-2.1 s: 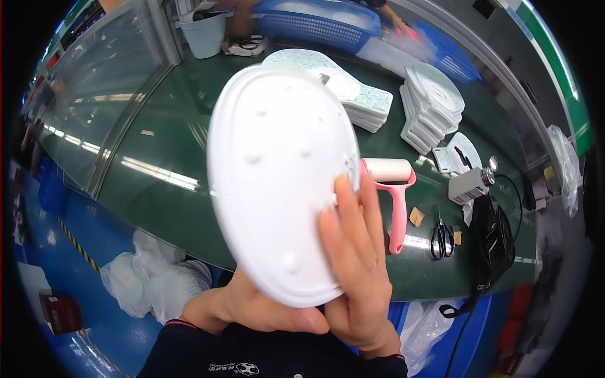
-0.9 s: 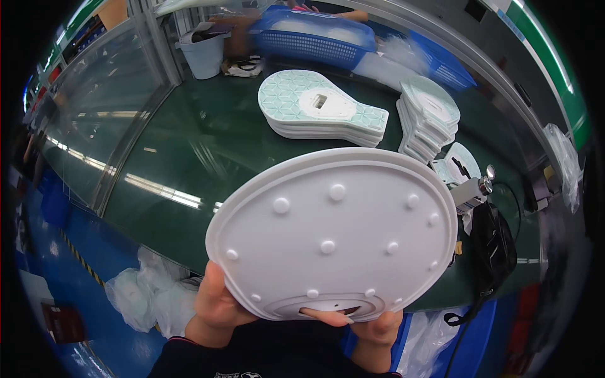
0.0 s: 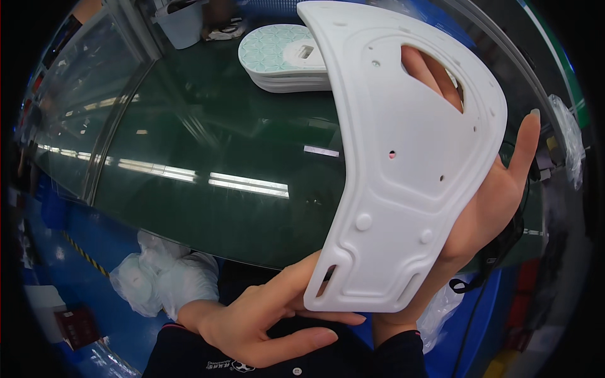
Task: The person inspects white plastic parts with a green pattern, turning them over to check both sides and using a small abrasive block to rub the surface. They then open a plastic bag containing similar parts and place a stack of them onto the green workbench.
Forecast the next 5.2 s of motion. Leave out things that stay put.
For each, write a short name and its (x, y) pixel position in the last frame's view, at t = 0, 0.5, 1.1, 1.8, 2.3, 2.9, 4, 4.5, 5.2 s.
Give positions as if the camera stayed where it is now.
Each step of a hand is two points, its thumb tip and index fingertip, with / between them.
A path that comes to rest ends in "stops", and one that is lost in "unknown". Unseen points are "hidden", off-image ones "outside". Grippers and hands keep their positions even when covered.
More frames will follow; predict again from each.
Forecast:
white paddle-shaped part with green pattern: (416, 132) (389, 142) (337, 227) (330, 256) (331, 249) (323, 259) (315, 258) (319, 241) (373, 221)
left hand: (327, 333)/(343, 246) (315, 300)/(346, 272) (287, 254)/(285, 240) (293, 278)/(297, 282) (302, 276)/(311, 275) (305, 295)/(309, 281) (307, 286)/(302, 274) (300, 264)/(294, 237) (270, 271)/(260, 249)
right hand: (533, 125)/(427, 56) (486, 112)/(418, 68) (405, 214)/(409, 161) (373, 312)/(377, 272) (329, 305)/(378, 234) (331, 285)/(355, 236) (354, 246)/(362, 234) (410, 275)/(418, 195) (381, 278)/(431, 226)

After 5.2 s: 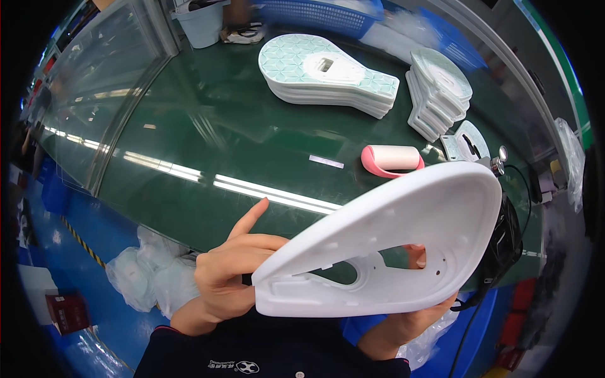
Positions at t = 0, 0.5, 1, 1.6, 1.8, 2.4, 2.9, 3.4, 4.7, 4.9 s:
white paddle-shaped part with green pattern: (388, 241) (352, 238) (357, 239) (370, 249) (351, 249) (352, 245) (350, 254) (273, 161) (318, 65) (318, 65)
left hand: (284, 282)/(278, 261) (273, 254)/(269, 238) (279, 259)/(274, 237) (306, 268)/(299, 251) (303, 252)/(300, 236) (299, 254)/(290, 253) (331, 298)/(329, 271) (205, 92)/(211, 66) (274, 310)/(283, 294) (252, 289)/(254, 276)
right hand: (390, 295)/(439, 248) (362, 305)/(403, 257) (363, 302)/(408, 254) (396, 270)/(406, 227) (394, 281)/(412, 231) (390, 256)/(398, 209) (387, 238)/(362, 198) (305, 294)/(285, 242) (355, 203)/(347, 169) (303, 250)/(289, 227)

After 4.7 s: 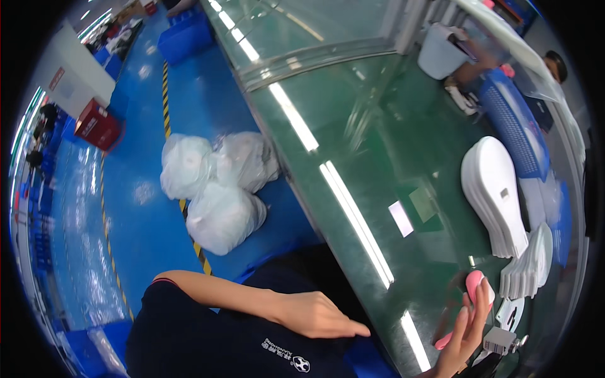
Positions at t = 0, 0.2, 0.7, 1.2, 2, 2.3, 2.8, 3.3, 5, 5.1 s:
plastic bag of white parts: (225, 217) (225, 217) (225, 217) (226, 212) (240, 211) (248, 213) stops
left hand: (345, 332)/(367, 327) (314, 289)/(324, 282) (203, 235)/(198, 219) (208, 235)/(205, 227) (231, 220)/(228, 220) (252, 221)/(249, 214) (246, 227)/(251, 214) (243, 223)/(242, 219) (246, 222)/(251, 215) (247, 223)/(251, 216)
right hand: (465, 309)/(479, 287) (420, 314)/(426, 293) (367, 286)/(362, 273) (323, 240)/(314, 227) (314, 254)/(304, 233) (316, 251)/(306, 233) stops

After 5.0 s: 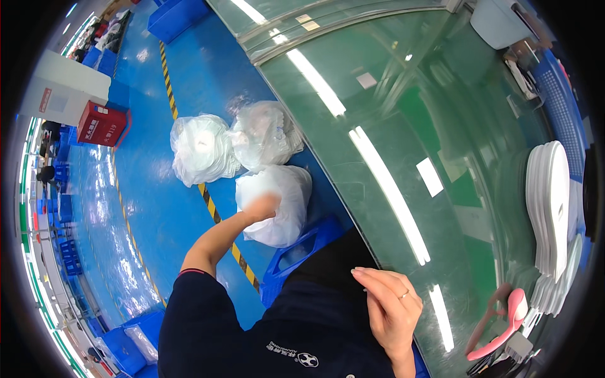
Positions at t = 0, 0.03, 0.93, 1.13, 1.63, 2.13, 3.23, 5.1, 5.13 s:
plastic bag of white parts: (274, 203) (274, 203) (267, 199) (265, 200) (262, 198) (263, 199) (269, 199) stops
left hand: (273, 211)/(277, 202) (274, 212)/(278, 203) (269, 220)/(268, 207) (271, 218)/(266, 209) (271, 225)/(269, 219) (273, 227)/(280, 216) (274, 225)/(275, 211) (264, 221)/(265, 215) (264, 220)/(265, 214)
right hand: (372, 287)/(361, 274) (372, 288)/(361, 273) (275, 232)/(277, 211) (271, 233)/(269, 215) (275, 232)/(277, 224) (282, 225)/(280, 222) (288, 229)/(283, 227) (271, 228)/(268, 223) (270, 229)/(267, 223)

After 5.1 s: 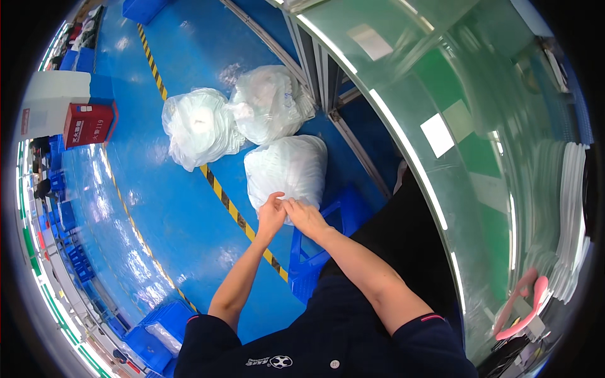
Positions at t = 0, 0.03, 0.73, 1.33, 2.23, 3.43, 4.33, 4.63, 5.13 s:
left hand: (283, 204)/(283, 196) (283, 203)/(284, 195) (291, 211)/(290, 198) (292, 211)/(293, 200) (289, 212)/(296, 200) (301, 215)/(289, 211) (297, 208)/(292, 205) (295, 205)/(284, 200) (294, 210)/(285, 200)
right hand: (293, 212)/(290, 206) (293, 213)/(289, 207) (301, 210)/(291, 190) (302, 216)/(301, 205) (304, 212)/(301, 207) (305, 211)/(307, 206) (306, 209)/(306, 203) (301, 207)/(305, 197) (289, 204)/(295, 194)

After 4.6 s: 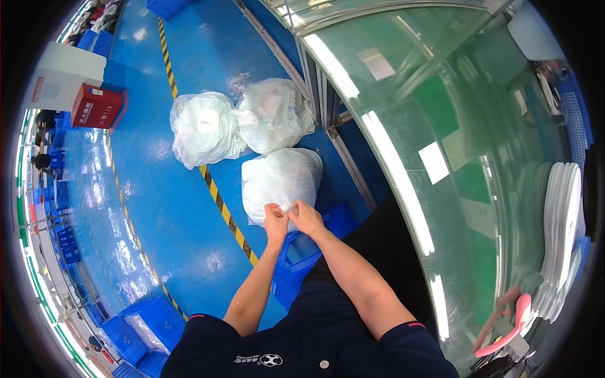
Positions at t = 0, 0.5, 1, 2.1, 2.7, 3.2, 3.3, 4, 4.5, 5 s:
left hand: (286, 212)/(277, 206) (285, 216)/(278, 206) (276, 223)/(267, 216) (273, 219)/(268, 214) (279, 216)/(285, 203) (278, 215)/(289, 199) (278, 218)/(290, 203) (277, 216)/(288, 201) (275, 219)/(280, 210) (277, 218)/(290, 206)
right hand: (292, 214)/(297, 206) (281, 210)/(287, 201) (279, 219)/(289, 214) (280, 217)/(287, 206) (291, 218)/(288, 209) (293, 215)/(285, 209) (293, 215)/(286, 209) (293, 217)/(286, 213) stops

